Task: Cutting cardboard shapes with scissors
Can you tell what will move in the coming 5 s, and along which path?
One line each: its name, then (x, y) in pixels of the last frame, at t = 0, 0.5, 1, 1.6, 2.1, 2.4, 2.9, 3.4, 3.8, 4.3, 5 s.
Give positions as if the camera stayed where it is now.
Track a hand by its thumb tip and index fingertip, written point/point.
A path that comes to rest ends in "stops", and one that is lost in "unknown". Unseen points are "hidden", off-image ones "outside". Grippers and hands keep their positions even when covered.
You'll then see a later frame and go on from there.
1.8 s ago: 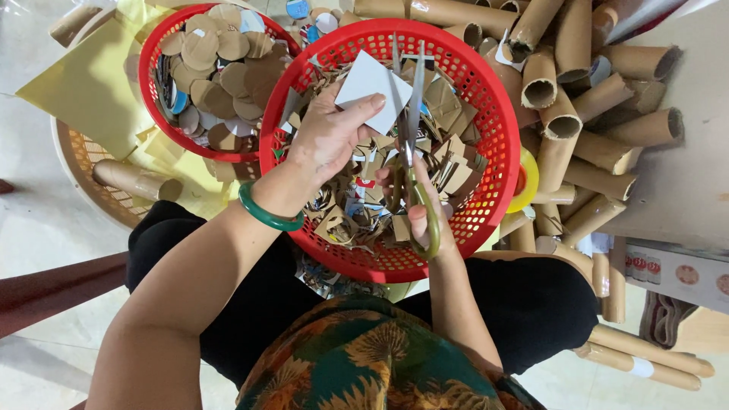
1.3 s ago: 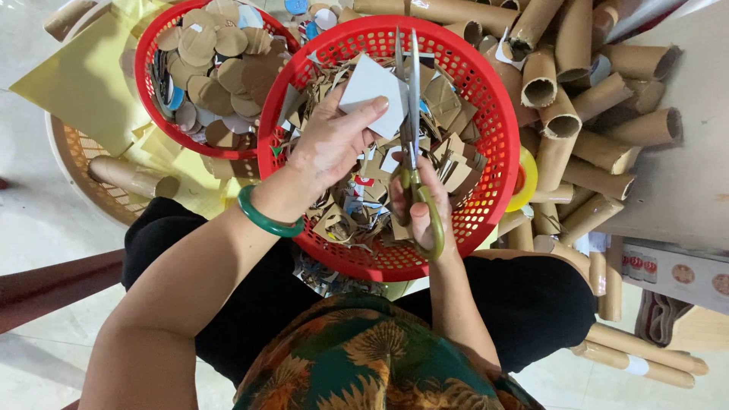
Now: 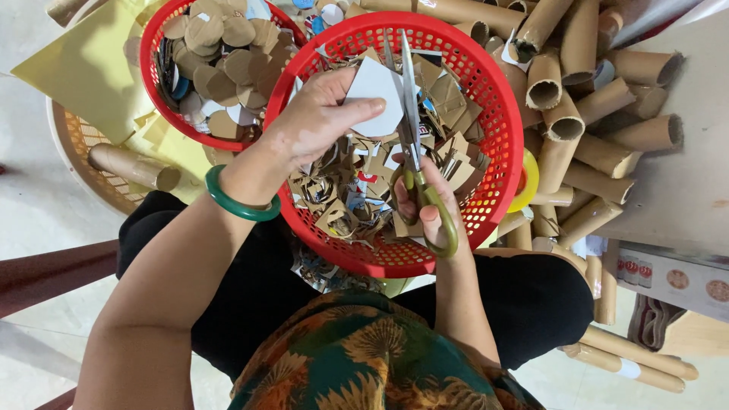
scissors with olive-green handles: (413, 154) (407, 156) (410, 146) (419, 149) (417, 150) (417, 150) (414, 151) (413, 153) (410, 154) (407, 155) (430, 149)
white-faced cardboard piece: (375, 98) (369, 113) (371, 88) (385, 99) (382, 104) (380, 95) (380, 103) (378, 121) (366, 114) (360, 114) (346, 91)
left hand: (379, 107)/(392, 88) (376, 118)/(380, 112) (381, 104)/(378, 96) (393, 108)/(396, 100) (389, 113)/(376, 114) (384, 107)/(387, 96) (384, 108)/(388, 107) (381, 123)/(378, 120) (373, 115)/(376, 108) (368, 121)/(368, 109) (341, 91)/(339, 83)
right hand: (431, 216)/(395, 159) (435, 220)/(391, 163) (424, 203)/(395, 151) (455, 211)/(399, 150) (459, 214)/(394, 151) (453, 211)/(396, 160) (462, 216)/(393, 153) (460, 218)/(391, 156) (450, 217)/(395, 166) (448, 215)/(393, 170) (458, 198)/(409, 160)

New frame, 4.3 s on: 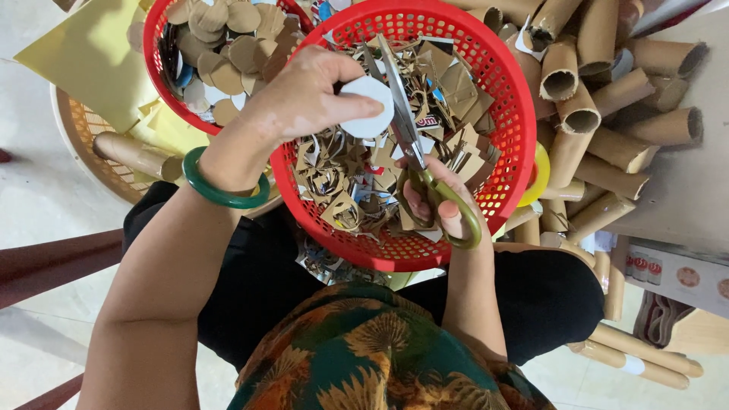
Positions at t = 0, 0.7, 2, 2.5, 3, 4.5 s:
scissors with olive-green handles: (413, 149) (436, 144) (505, 151) (465, 148) (452, 150) (466, 152)
white-faced cardboard piece: (366, 107) (352, 84) hidden hidden hidden hidden
brown cardboard piece: hidden hidden (428, 154) (419, 73) (420, 96) (415, 100)
left hand: (374, 115)/(375, 102) (347, 84)/(345, 76) (418, 138)/(417, 143) (417, 70)/(417, 54) (427, 93)/(423, 75) (424, 103)/(427, 80)
right hand: (453, 211)/(399, 165) (464, 194)/(415, 154) (510, 176)/(484, 150) (489, 190)/(438, 140) (477, 213)/(432, 138) (489, 210)/(440, 156)

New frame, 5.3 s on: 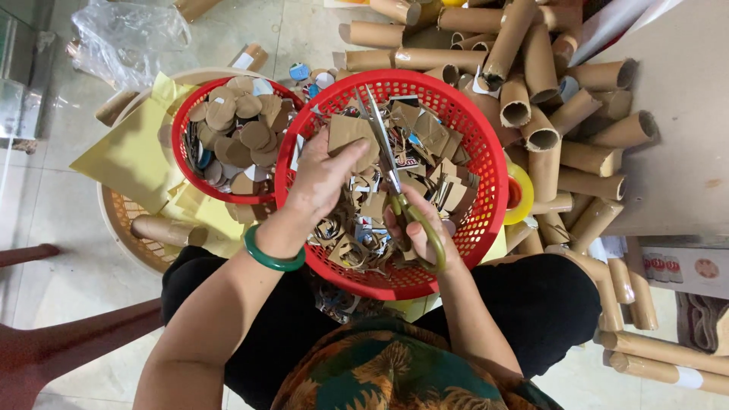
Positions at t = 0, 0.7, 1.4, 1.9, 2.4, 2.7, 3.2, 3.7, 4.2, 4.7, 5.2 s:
scissors with olive-green handles: (395, 186) (402, 188) (402, 188) (399, 187) (402, 186) (402, 188) (404, 186) (403, 186) (399, 187) (401, 186) (440, 170)
brown cardboard piece: (353, 142) (357, 147) (360, 159) (361, 156) (363, 155) (354, 146) (366, 150) (362, 156) (358, 161) (361, 162) (285, 92)
left hand: (363, 145)/(363, 131) (366, 151)/(369, 129) (370, 162)/(371, 148) (364, 156)/(364, 140) (365, 152)/(365, 141) (354, 134)/(351, 130) (376, 157)/(376, 140) (371, 163)/(373, 148) (361, 169)/(369, 152) (364, 167)/(369, 158) (285, 106)/(285, 96)
right hand: (416, 229)/(383, 189) (437, 235)/(387, 183) (440, 230)/(387, 186) (434, 228)/(384, 188) (438, 229)/(384, 188) (426, 226)/(386, 198) (438, 227)/(388, 189) (439, 229)/(384, 189) (434, 228)/(383, 189) (434, 226)/(389, 188) (460, 190)/(420, 173)

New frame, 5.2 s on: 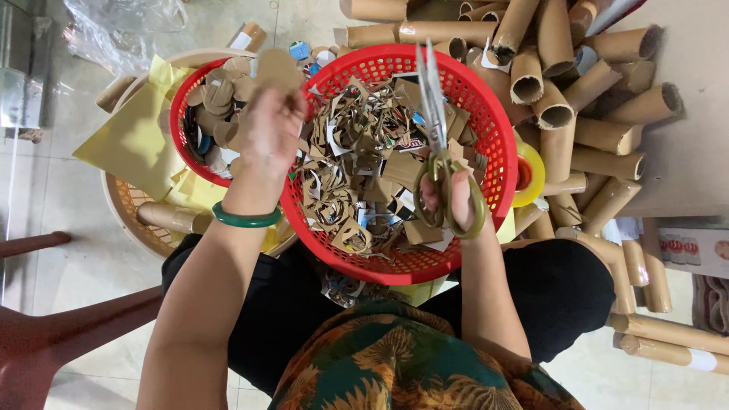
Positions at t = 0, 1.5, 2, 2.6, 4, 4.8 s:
scissors with olive-green handles: (441, 151) (434, 154) (390, 164) (399, 161) (396, 160) (395, 166)
brown cardboard piece: (278, 72) (199, 105) stops
cardboard piece with red printed side: hidden (365, 127) (348, 121) (351, 90) (354, 122) (345, 121)
left hand: (278, 88)/(278, 77) (359, 118)/(366, 124) (353, 121)/(355, 110) (367, 137)/(362, 95) (359, 134)/(363, 123) (345, 135)/(352, 118)
right hand: (462, 172)/(420, 156) (442, 173)/(417, 153) (413, 205)/(383, 156) (421, 195)/(385, 153) (423, 209)/(383, 158) (431, 212)/(384, 167)

